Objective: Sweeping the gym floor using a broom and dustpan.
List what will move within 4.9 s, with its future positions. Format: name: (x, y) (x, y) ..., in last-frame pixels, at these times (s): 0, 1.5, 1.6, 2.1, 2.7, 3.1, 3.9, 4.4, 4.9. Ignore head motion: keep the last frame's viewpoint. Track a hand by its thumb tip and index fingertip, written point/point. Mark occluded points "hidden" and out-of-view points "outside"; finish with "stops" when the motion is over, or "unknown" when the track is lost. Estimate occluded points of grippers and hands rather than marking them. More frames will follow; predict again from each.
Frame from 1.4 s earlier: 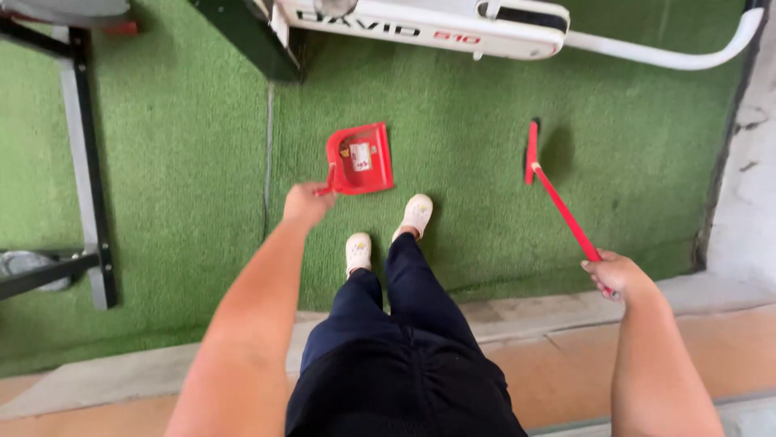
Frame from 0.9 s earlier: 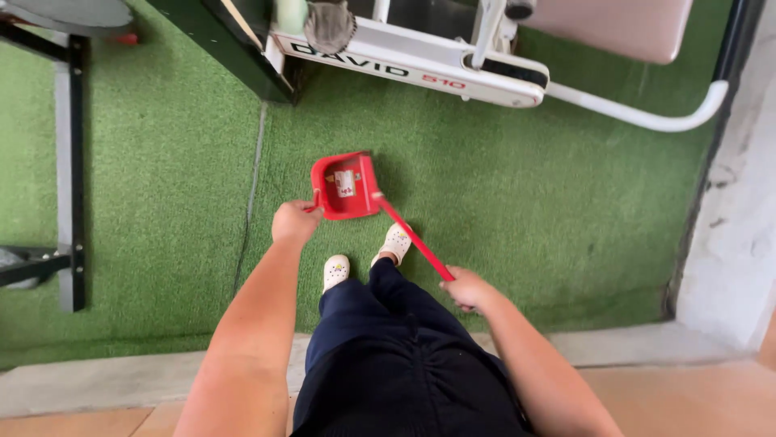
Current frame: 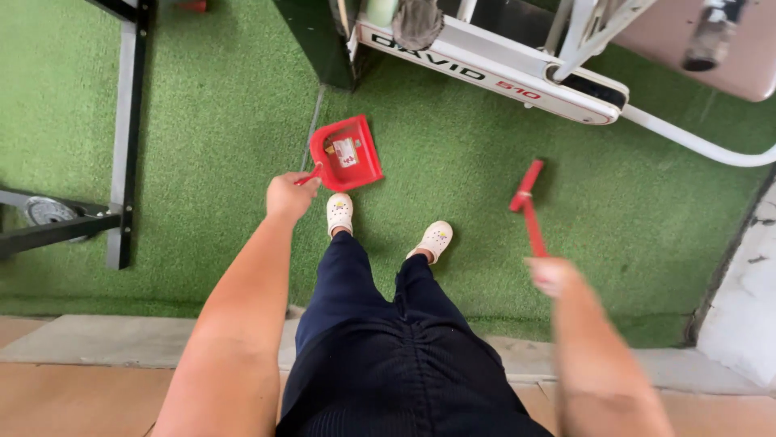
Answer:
red long-handled dustpan: (346, 155) (276, 135) (274, 133) (268, 135) (193, 139) (163, 132) (154, 127) (127, 130) (16, 101)
red broom with black bristles: (529, 209) (373, 163) (411, 149) (339, 159) (239, 76) (218, 21) outside (183, 73) outside
left hand: (317, 181)/(309, 181) (258, 162)/(253, 159) (257, 164)/(252, 161) (257, 169)/(253, 165) (158, 194)/(162, 195) (180, 168)/(178, 173) (161, 158)/(161, 165) (125, 157)/(133, 165) (26, 149)/(39, 153)
right hand: (525, 262)/(530, 270) (438, 246)/(442, 229) (460, 239)/(466, 221) (382, 231)/(384, 219) (336, 144)/(340, 116) (283, 82)/(291, 78) (271, 42)/(275, 31) (276, 63)/(278, 60) (232, 8)/(236, 9)

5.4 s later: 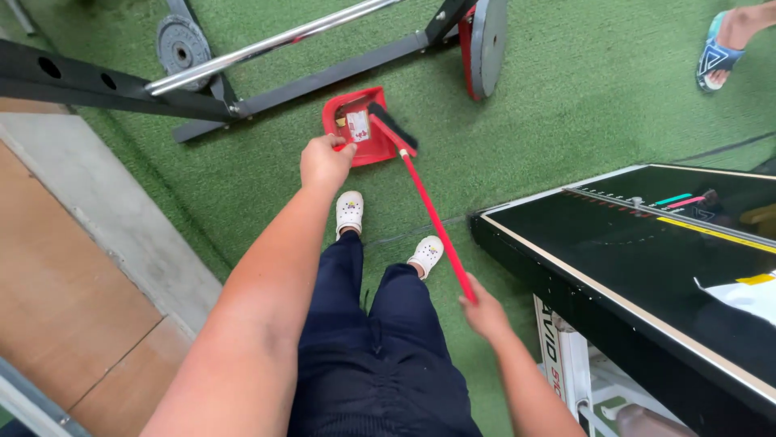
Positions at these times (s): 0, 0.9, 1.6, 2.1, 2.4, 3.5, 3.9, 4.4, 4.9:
red long-handled dustpan: (356, 126) (348, 131) (315, 149) (307, 148) (307, 140) (218, 218) (192, 239) (178, 243) (173, 249)
red broom with black bristles: (420, 186) (425, 179) (397, 191) (446, 136) (426, 110) (382, 140) (251, 224) (404, 155) (253, 223)
left hand: (353, 147)/(342, 142) (331, 152)/(322, 149) (301, 180)/(293, 176) (281, 179)/(276, 178) (294, 182)/(288, 182) (219, 253)/(216, 251) (187, 257)/(186, 256) (190, 266)/(179, 262) (179, 254)/(171, 251)
right hand: (461, 299)/(470, 272) (463, 284)/(469, 262) (416, 275)/(426, 256) (489, 212)/(487, 201) (439, 194)/(446, 185) (406, 175)/(416, 173) (343, 254)/(343, 235) (451, 190)/(458, 193) (333, 260)/(333, 236)

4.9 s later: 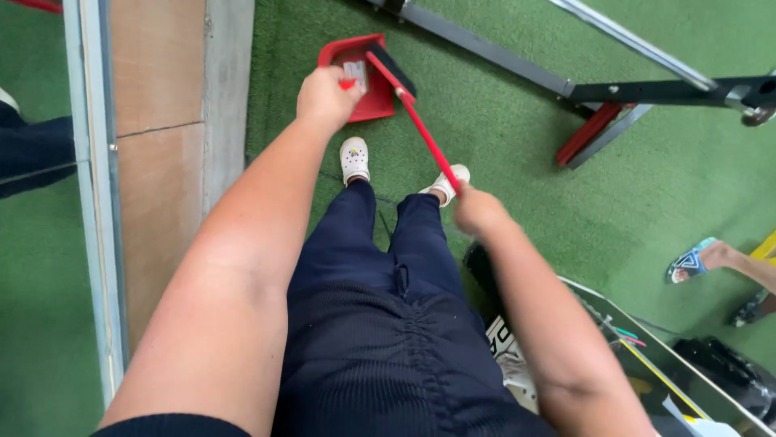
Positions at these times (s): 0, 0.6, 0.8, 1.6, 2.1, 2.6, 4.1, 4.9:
red long-handled dustpan: (359, 80) (366, 69) (368, 65) (362, 43) (368, 50) (355, 45) (436, 176) (346, 182)
red broom with black bristles: (415, 117) (548, 152) (491, 112) (545, 148) (412, 93) (503, 143) (474, 202) (491, 214)
left hand: (363, 89)/(351, 79) (350, 71)/(340, 64) (344, 42)/(336, 38) (354, 53)/(343, 42) (364, 47)/(352, 38) (353, 55)/(344, 47) (425, 206)/(412, 197) (317, 209)/(308, 202)
right hand: (459, 202)/(467, 183) (542, 203)/(549, 212) (484, 173)/(487, 182) (544, 219)/(552, 225) (464, 199)/(468, 173) (503, 208)/(507, 214) (523, 276)/(518, 263) (485, 267)/(490, 272)

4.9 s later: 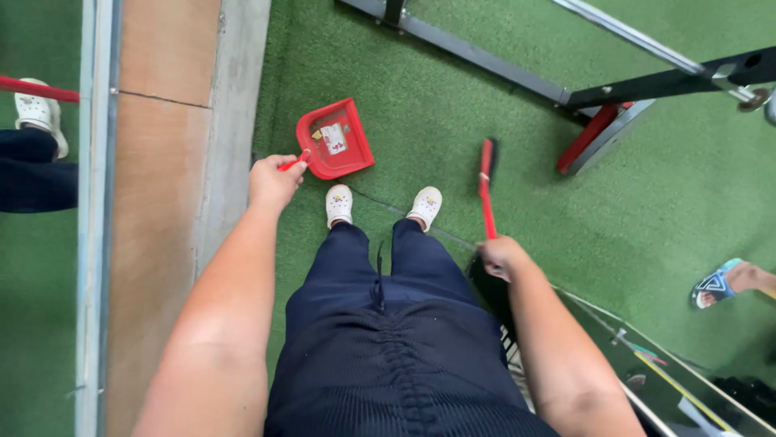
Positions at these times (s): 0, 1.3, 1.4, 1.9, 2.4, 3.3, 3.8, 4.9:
red long-handled dustpan: (335, 140) (263, 135) (262, 133) (260, 148) (273, 163) (448, 401) outside outside
red broom with black bristles: (485, 189) (325, 161) (322, 154) (450, 160) (313, 193) outside outside outside
left hand: (305, 163)/(297, 160) (240, 168)/(236, 166) (235, 167)/(232, 165) (229, 185)/(225, 182) (265, 203)/(255, 217) (384, 368)/(374, 356) outside/(399, 436) outside
right hand: (481, 245)/(486, 250) (364, 235)/(368, 213) (388, 229)/(387, 218) (446, 222)/(450, 224) (342, 271)/(344, 260) outside outside outside

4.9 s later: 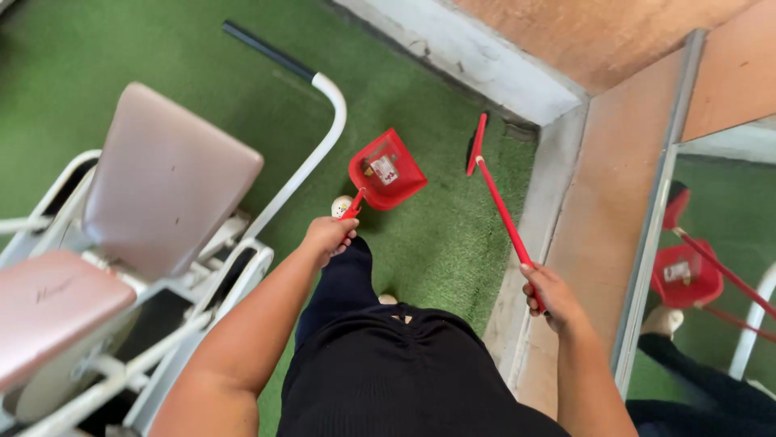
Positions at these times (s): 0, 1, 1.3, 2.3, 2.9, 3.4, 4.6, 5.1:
red long-handled dustpan: (386, 171) outside outside outside outside outside outside outside
red broom with black bristles: (492, 188) (527, 71) (526, 55) (509, 76) (411, 7) (409, 5) (450, 20) (475, 29)
left hand: (356, 219)/(354, 228) (393, 25)/(384, 32) (408, 2)/(402, 7) outside outside outside outside outside
right hand: (525, 266)/(521, 266) (536, 102)/(537, 108) (520, 82)/(525, 85) (475, 101)/(474, 108) (397, 44)/(413, 54) (379, 26)/(387, 37) (456, 68)/(468, 72) (475, 66)/(484, 64)

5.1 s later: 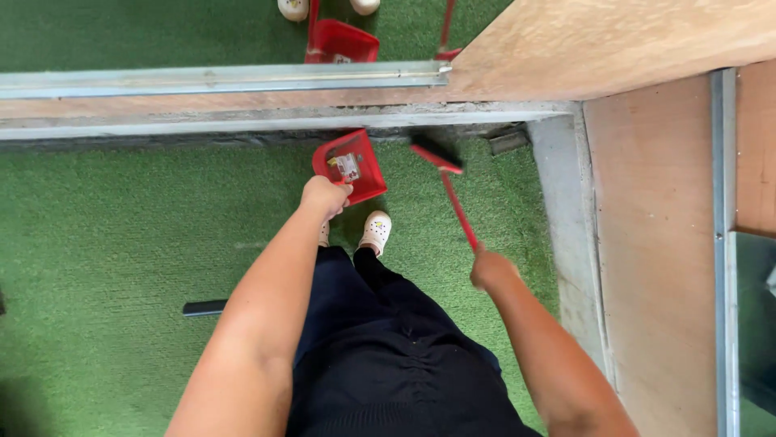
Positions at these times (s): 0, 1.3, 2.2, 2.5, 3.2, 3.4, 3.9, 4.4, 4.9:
red long-handled dustpan: (349, 168) (343, 162) (261, 167) (209, 150) (203, 155) (202, 159) (218, 160) (221, 168) (177, 173)
red broom with black bristles: (452, 194) (500, 184) (477, 198) (324, 184) (374, 210) (273, 196) (396, 262) (262, 217) (327, 243)
left hand: (350, 186)/(344, 200) (349, 177)/(345, 189) (201, 201)/(189, 216) (176, 183)/(164, 196) (197, 181)/(190, 192) (196, 178)/(188, 192) (196, 184)/(187, 198) (197, 197)/(189, 209) (78, 214)/(76, 224)
right hand: (488, 268)/(488, 238) (513, 264)/(518, 241) (501, 271)/(504, 266) (334, 263)/(347, 247) (349, 278)/(362, 271) (278, 282)/(292, 264) (380, 335)/(392, 324) (268, 311)/(287, 287) (330, 334)/(347, 319)

